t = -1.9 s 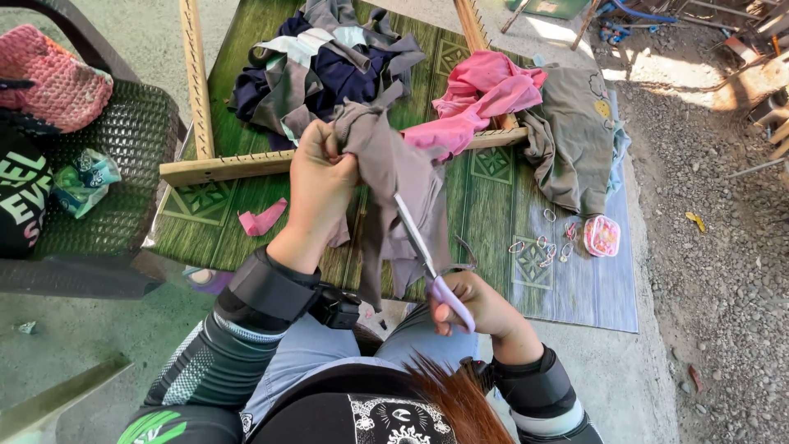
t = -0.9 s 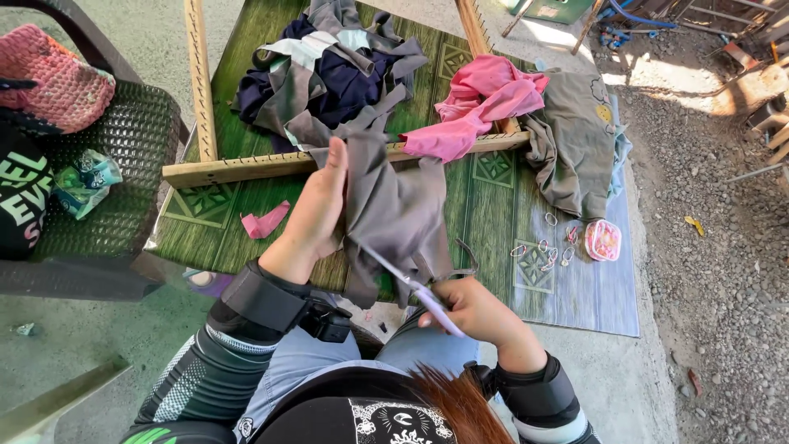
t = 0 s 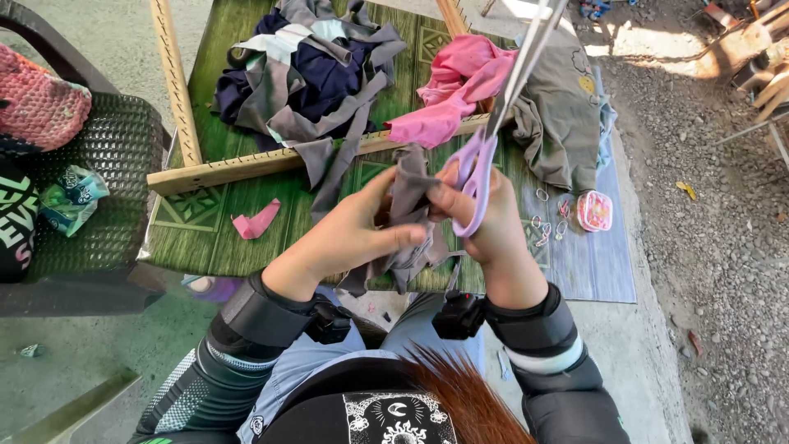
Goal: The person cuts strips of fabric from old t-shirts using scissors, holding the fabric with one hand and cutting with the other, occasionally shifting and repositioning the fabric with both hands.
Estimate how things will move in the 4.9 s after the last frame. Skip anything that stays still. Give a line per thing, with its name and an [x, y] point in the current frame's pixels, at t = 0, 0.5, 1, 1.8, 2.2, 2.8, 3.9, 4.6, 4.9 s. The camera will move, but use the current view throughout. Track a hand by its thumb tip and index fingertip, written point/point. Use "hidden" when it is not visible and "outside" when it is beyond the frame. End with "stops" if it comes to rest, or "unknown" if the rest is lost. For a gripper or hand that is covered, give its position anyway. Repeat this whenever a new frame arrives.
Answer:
lilac-handled scissors: [489, 133] [501, 130] [519, 165] [515, 106] [579, 75] [443, 267] [434, 247] [433, 237] [430, 236]
gray t-shirt fabric piece: [409, 210] [402, 236] [403, 220] [404, 205] [420, 162] [390, 182] stops
left hand: [417, 218]/[429, 184] [379, 217]/[413, 202] [394, 222]/[415, 163] [368, 185]/[401, 183] [364, 149]/[405, 143] [381, 192]/[388, 130] [402, 219]/[415, 162] [421, 194]/[422, 150] [404, 185]/[402, 152]
right hand: [433, 189]/[444, 181] [441, 196]/[443, 173] [471, 190]/[473, 181] [455, 171]/[475, 151] [498, 116]/[528, 101] [453, 307]/[441, 304] [436, 287]/[436, 290] [444, 282]/[425, 279] [438, 281]/[429, 283]

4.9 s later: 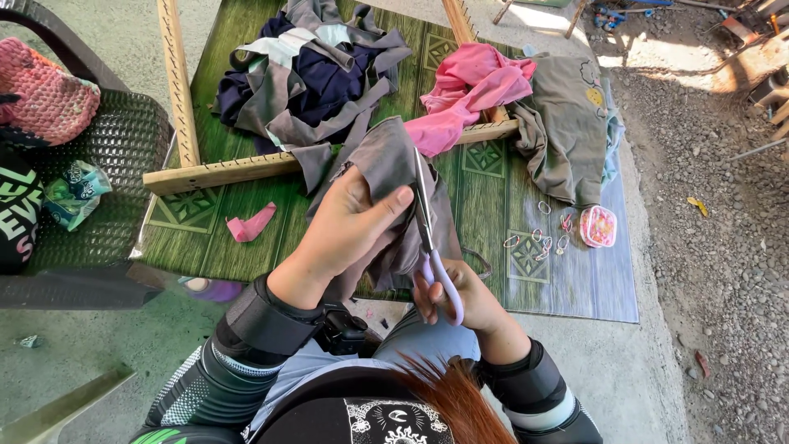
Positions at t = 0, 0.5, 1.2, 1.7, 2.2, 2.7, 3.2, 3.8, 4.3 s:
lilac-handled scissors: [430, 247] [435, 244] [432, 222] [434, 226] [434, 251] [438, 254] [439, 253] [447, 180] [456, 9]
gray t-shirt fabric piece: [397, 191] [402, 199] [400, 207] [403, 214] [393, 214] [398, 220] [401, 229] [398, 221] [395, 214]
left hand: [405, 195]/[404, 162] [390, 166]/[407, 171] [394, 183]/[399, 202] [406, 180]/[415, 162] [376, 156]/[382, 148] [385, 173]/[390, 160] [403, 193]/[415, 161] [402, 187]/[401, 163] [283, 123]/[261, 101]
right hand: [435, 293]/[428, 294] [441, 289]/[426, 287] [447, 268]/[422, 276] [439, 272]/[421, 277] [440, 291]/[436, 294] [440, 292]/[445, 296] [449, 299]/[444, 299] [392, 236]/[395, 194] [440, 6]/[441, 8]

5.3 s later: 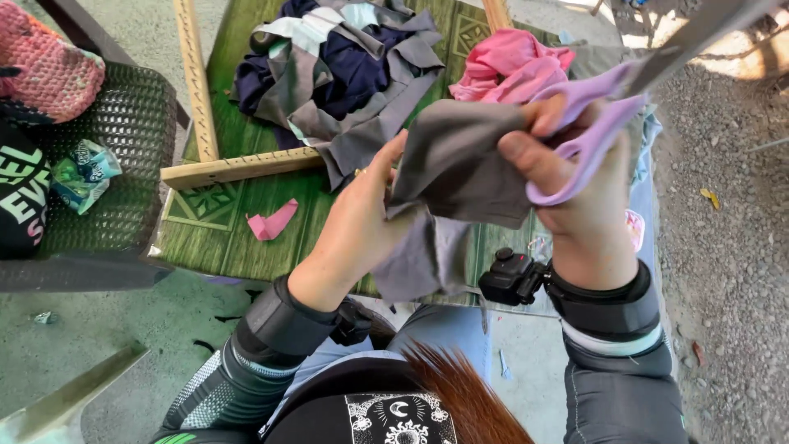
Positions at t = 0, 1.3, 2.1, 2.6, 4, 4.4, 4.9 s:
lilac-handled scissors: [623, 89] [639, 209] [517, 293] [508, 289] [506, 285] [491, 288] [492, 290]
gray t-shirt fabric piece: [450, 179] [489, 183] [500, 163] [482, 155] [470, 165] stops
left hand: [424, 220]/[401, 130] [470, 184]/[489, 176] [521, 217]/[527, 165] [498, 212]/[499, 157] [481, 236]/[477, 165] [484, 233]/[481, 168] [482, 241]/[484, 176]
right hand: [511, 149]/[546, 125] [549, 231]/[568, 226] [543, 340]/[502, 326] [537, 337]/[486, 323] [536, 335]/[491, 323] [508, 340]/[478, 322] [507, 340]/[485, 329]

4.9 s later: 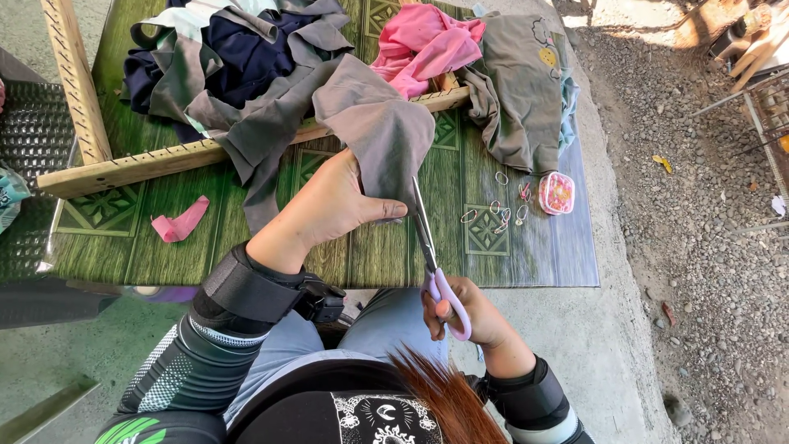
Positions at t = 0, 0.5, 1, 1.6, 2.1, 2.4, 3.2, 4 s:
lilac-handled scissors: [433, 266] [429, 253] [427, 249] [428, 258] [432, 250] [433, 257] [439, 277] [433, 274]
gray t-shirt fabric piece: [380, 133] [384, 143] [385, 143] [377, 135] [392, 153] [385, 153] [386, 143] [370, 147]
left hand: [404, 214]/[400, 148] [408, 234]/[406, 176] [409, 234]/[411, 181] [384, 153]/[399, 146] [415, 219]/[416, 174] [404, 194]/[410, 174] [403, 216]/[414, 163] [395, 215]/[390, 167]
right hand: [448, 314]/[434, 308] [442, 299]/[424, 302] [437, 295]/[422, 296] [424, 297]/[428, 301] [438, 292]/[424, 296] [430, 293]/[431, 298] [431, 313]/[435, 311] [437, 316]/[431, 308]

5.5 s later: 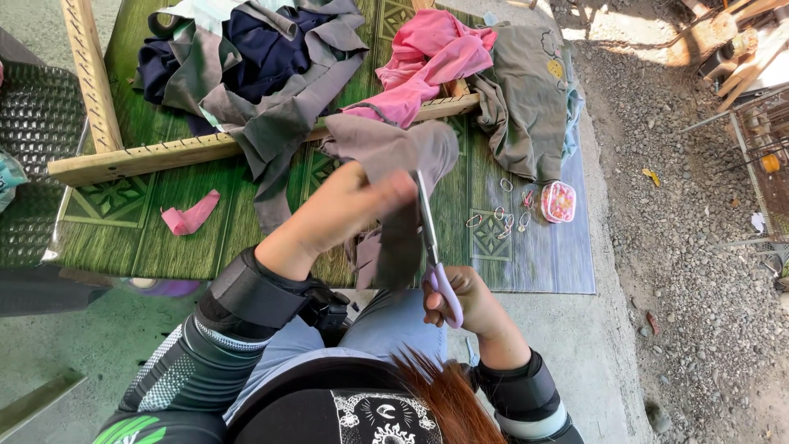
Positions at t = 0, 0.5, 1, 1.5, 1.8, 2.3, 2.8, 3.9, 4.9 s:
lilac-handled scissors: [434, 259] [432, 257] [436, 253] [432, 265] [427, 253] [428, 249] [432, 241] [423, 259] [423, 251]
gray t-shirt fabric piece: [397, 173] [406, 161] [398, 173] [393, 149] [397, 168] [394, 170] [395, 170] [385, 182] [391, 176]
left hand: [419, 220]/[431, 173] [419, 216]/[420, 146] [425, 214]/[411, 127] [413, 186]/[399, 114] [414, 214]/[405, 139] [405, 195]/[403, 150] [408, 228]/[410, 154] [368, 139]/[397, 149] [406, 221]/[414, 184]
right hand: [430, 300]/[435, 301] [436, 303]/[427, 297] [434, 294]/[435, 297] [436, 310]/[432, 306] [436, 301]/[422, 295] [434, 297]/[424, 293] [445, 287]/[427, 291] [419, 295]/[422, 298] [428, 299]/[419, 295]

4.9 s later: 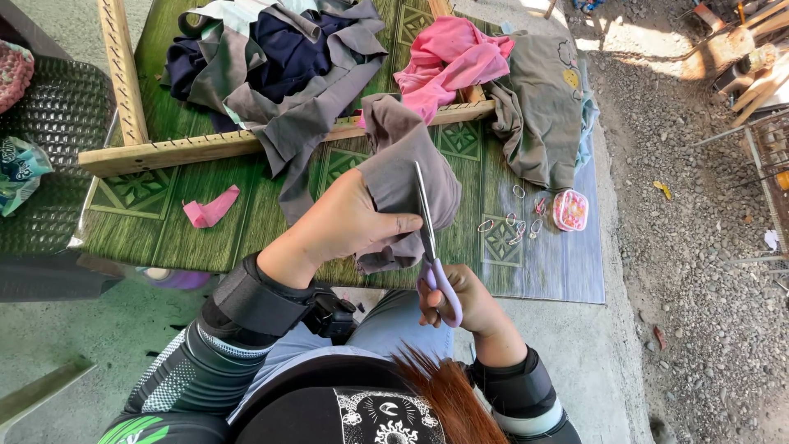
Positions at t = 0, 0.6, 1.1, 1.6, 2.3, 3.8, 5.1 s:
lilac-handled scissors: [432, 254] [433, 258] [435, 254] [428, 261] [424, 255] [434, 254] [448, 261]
gray t-shirt fabric piece: [404, 179] [393, 179] [395, 179] [386, 182] [382, 195] [381, 202] [390, 221]
left hand: [418, 223]/[427, 187] [411, 209]/[409, 134] [418, 212]/[413, 136] [381, 161]/[394, 139] [390, 168]/[404, 148] [380, 151]/[393, 141] [412, 213]/[427, 154]
right hand: [435, 301]/[426, 297] [444, 307]/[427, 297] [445, 301]/[427, 296] [423, 298]/[428, 301] [424, 294]/[421, 297] [449, 296]/[432, 296] [473, 309]/[449, 301]

